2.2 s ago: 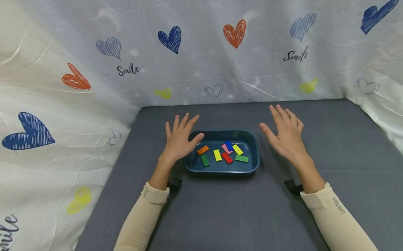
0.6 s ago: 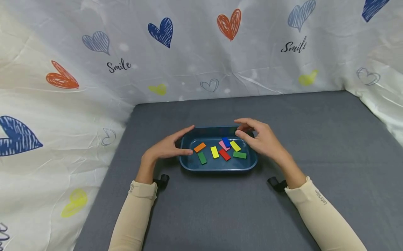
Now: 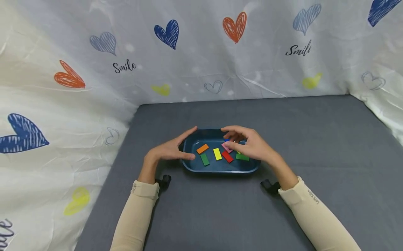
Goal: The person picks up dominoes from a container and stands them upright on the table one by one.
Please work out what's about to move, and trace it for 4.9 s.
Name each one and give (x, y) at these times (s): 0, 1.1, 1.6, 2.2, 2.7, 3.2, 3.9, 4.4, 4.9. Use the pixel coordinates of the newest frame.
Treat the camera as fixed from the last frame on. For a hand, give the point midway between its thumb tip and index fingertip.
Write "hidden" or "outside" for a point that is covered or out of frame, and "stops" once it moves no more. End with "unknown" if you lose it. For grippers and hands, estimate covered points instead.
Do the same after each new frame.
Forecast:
red domino: (227, 157) (227, 157) (225, 155) (222, 163) (221, 170) stops
right hand: (223, 138) (219, 147) (219, 153) (216, 156) (214, 158) (215, 158) (215, 156) (216, 161) (218, 168)

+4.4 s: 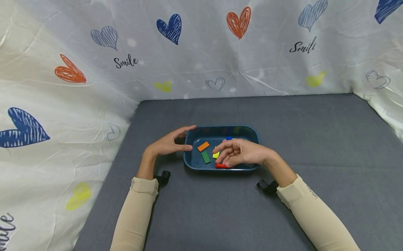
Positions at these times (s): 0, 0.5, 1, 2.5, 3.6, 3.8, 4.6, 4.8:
red domino: (222, 166) (223, 167) (224, 166) (267, 134) stops
right hand: (218, 159) (220, 166) (221, 169) (264, 136) (265, 125) (261, 124) (219, 148) (218, 150)

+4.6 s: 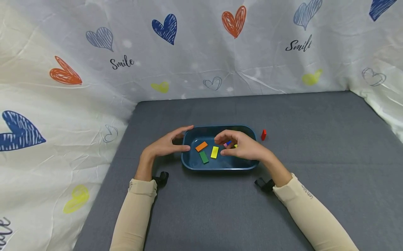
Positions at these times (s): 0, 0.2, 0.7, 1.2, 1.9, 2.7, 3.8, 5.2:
yellow domino: (215, 152) (215, 152) (214, 155) (214, 158) (213, 164) hidden (214, 166) (256, 129)
right hand: (216, 148) (215, 150) (214, 149) (212, 153) (210, 159) (210, 163) (211, 161) (254, 129)

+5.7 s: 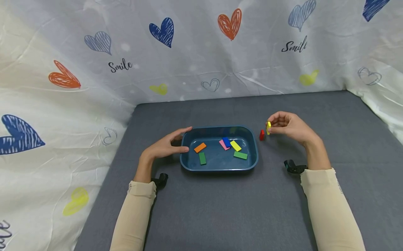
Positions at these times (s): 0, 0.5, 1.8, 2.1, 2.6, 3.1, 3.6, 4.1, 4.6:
pink domino: (224, 144) (224, 144) (224, 144) (224, 144) (224, 144) (224, 144) (224, 144) (224, 144) (219, 155)
blue domino: (227, 142) (227, 142) (227, 142) (227, 142) (227, 142) (227, 142) (227, 142) (227, 142) (219, 151)
right hand: (267, 127) (267, 133) (266, 135) (266, 134) (266, 134) (266, 126) (245, 124) (219, 139) (216, 146)

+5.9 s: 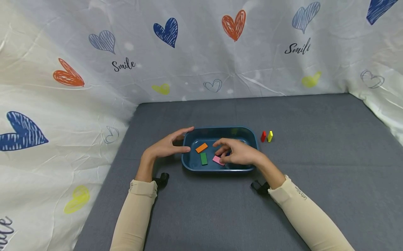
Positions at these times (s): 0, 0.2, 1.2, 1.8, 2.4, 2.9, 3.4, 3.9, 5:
pink domino: (219, 160) (218, 160) hidden (216, 168) (217, 167) (218, 169) (225, 156) (266, 126) (278, 134)
right hand: (215, 154) (215, 156) (213, 166) (214, 163) (215, 165) (216, 168) (223, 158) (264, 124) (276, 133)

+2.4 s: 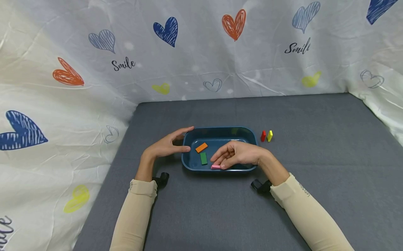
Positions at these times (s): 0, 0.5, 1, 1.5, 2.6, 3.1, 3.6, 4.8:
pink domino: (217, 167) (218, 169) (225, 156) (266, 126) (277, 133) stops
right hand: (215, 165) (216, 168) (223, 157) (264, 124) (276, 133) (274, 136) (274, 135) (224, 145)

